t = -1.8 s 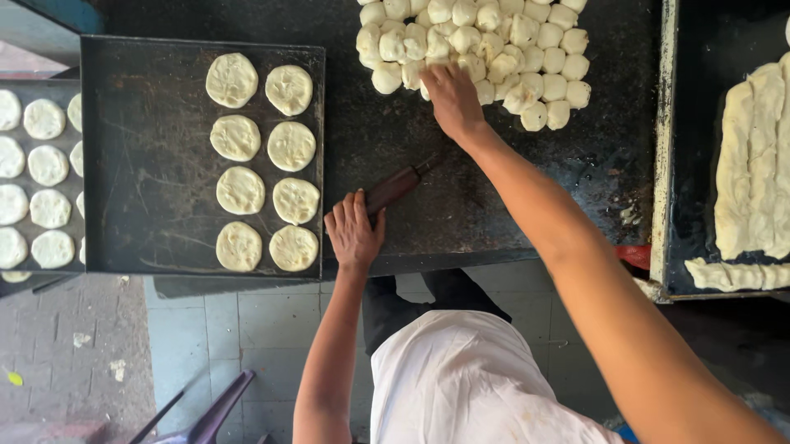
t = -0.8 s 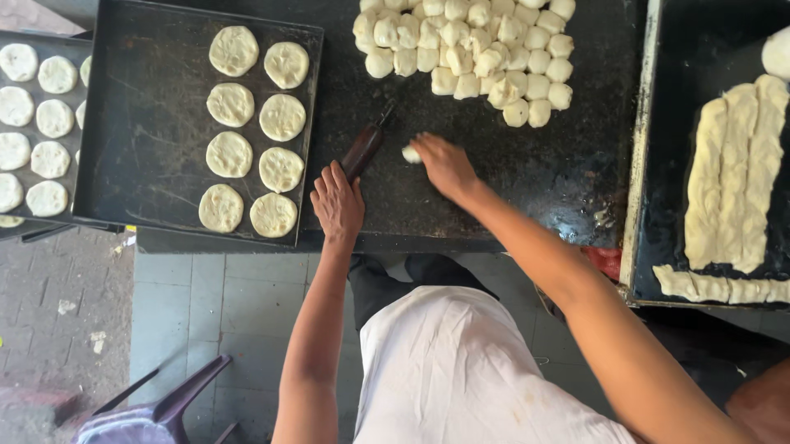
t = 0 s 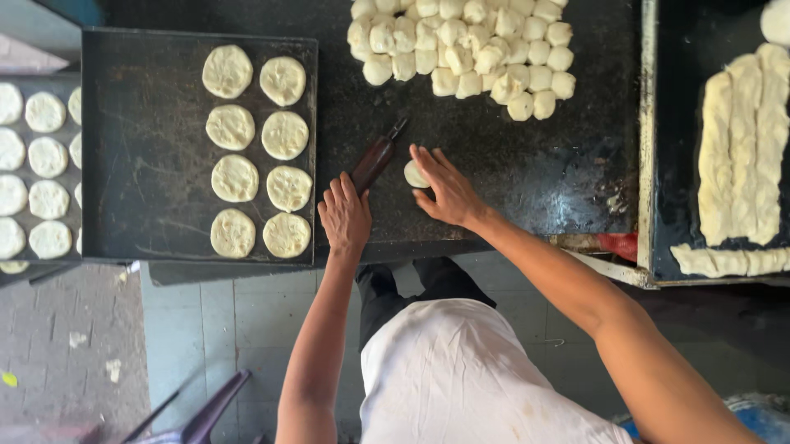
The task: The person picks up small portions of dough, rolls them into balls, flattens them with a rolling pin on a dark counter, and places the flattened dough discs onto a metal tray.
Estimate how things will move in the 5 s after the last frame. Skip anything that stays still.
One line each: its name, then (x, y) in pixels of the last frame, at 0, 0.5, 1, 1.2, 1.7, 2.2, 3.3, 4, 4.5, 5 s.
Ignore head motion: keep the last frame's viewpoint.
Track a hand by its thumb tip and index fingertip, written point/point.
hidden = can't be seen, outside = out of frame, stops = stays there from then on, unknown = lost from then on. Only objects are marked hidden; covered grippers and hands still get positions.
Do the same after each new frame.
dark wooden rolling pin: (373, 163) (405, 149) (409, 153) (400, 191) (383, 179) (364, 168) (369, 147) (371, 128) (410, 154) (354, 159)
small white dough piece: (417, 174) (415, 158) (415, 158) (415, 158) (292, 210) (134, 221) (172, 210) stops
small white dough piece: (444, 83) (444, 83) (444, 83) (444, 83) (444, 83) (444, 83) (431, 140) (409, 144) (411, 150) (390, 184)
left hand: (364, 188)/(341, 169) (398, 171)/(376, 147) (399, 147)/(370, 144) (392, 199)/(367, 176) (356, 188)/(342, 174) (359, 199)/(341, 173) (365, 172)/(340, 158) (377, 147)/(348, 139) (405, 158)/(375, 133) (356, 178)/(331, 162)
right hand: (417, 190)/(409, 152) (423, 126)/(422, 118) (429, 113)/(427, 110) (432, 152)/(435, 136) (292, 187)/(297, 188) (172, 212)/(144, 213) (438, 147)/(435, 121) (391, 166)/(400, 134) (429, 116)/(428, 109) (367, 179)/(368, 174)

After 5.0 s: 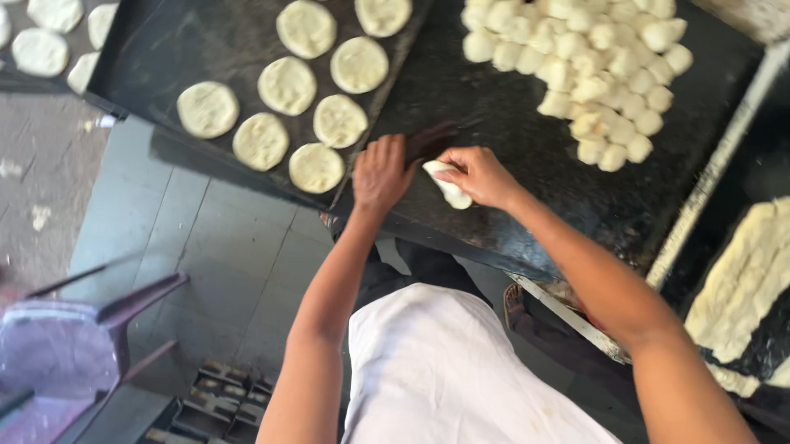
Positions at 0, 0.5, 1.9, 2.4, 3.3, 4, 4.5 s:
dark wooden rolling pin: (420, 143) (429, 148) (441, 134) (453, 125) (436, 130) (445, 143) (452, 151)
small white dough piece: (448, 184) (210, 57) (232, 55) stops
small white dough piece: (554, 105) (554, 105) (491, 114) (481, 158) (469, 155) outside (250, 3)
left hand: (413, 163)/(397, 137) (408, 171)/(408, 144) (430, 154)/(407, 134) (448, 150)/(423, 128) (429, 155)/(413, 130) (421, 166)/(411, 145) (424, 175)/(419, 158)
right hand: (430, 171)/(432, 165) (224, 44)/(207, 40) (496, 130)/(492, 120) (459, 191)/(476, 157) (494, 136)/(509, 123) outside (363, 73)/(367, 76)

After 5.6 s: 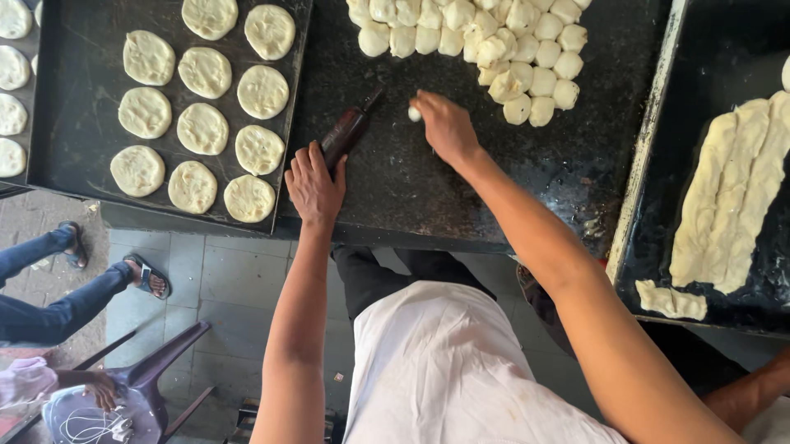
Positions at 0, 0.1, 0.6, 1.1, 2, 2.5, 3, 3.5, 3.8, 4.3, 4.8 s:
dark wooden rolling pin: (343, 133) (346, 133) (360, 126) (401, 141) (327, 154) (349, 162) (347, 157) (347, 137) (356, 137) (361, 122) (384, 161)
small white dough piece: (416, 112) (411, 114) (404, 145) (405, 157) (248, 101) outside outside outside outside outside hidden
small white dough piece: (374, 39) (374, 39) (374, 39) (374, 39) (374, 39) (374, 39) (357, 31) (411, 152) (400, 152) (399, 151) (392, 160)
left hand: (343, 156)/(314, 141) (343, 156)/(315, 141) (364, 146)/(335, 127) (394, 152)/(367, 133) (321, 175)/(300, 150) (331, 185)/(322, 157) (333, 176)/(315, 143) (335, 166)/(313, 135) (342, 166)/(322, 138) (359, 142)/(331, 122) (383, 174)/(359, 146)
right hand: (427, 122)/(414, 108) (419, 120)/(406, 110) (378, 170)/(395, 148) (427, 99)/(427, 98) (205, 90)/(213, 97) (165, 133)/(143, 112) (358, 34)/(344, 10) (411, 172)/(417, 143) (409, 145)/(392, 128) (370, 170)/(386, 145) (414, 127)/(415, 127)

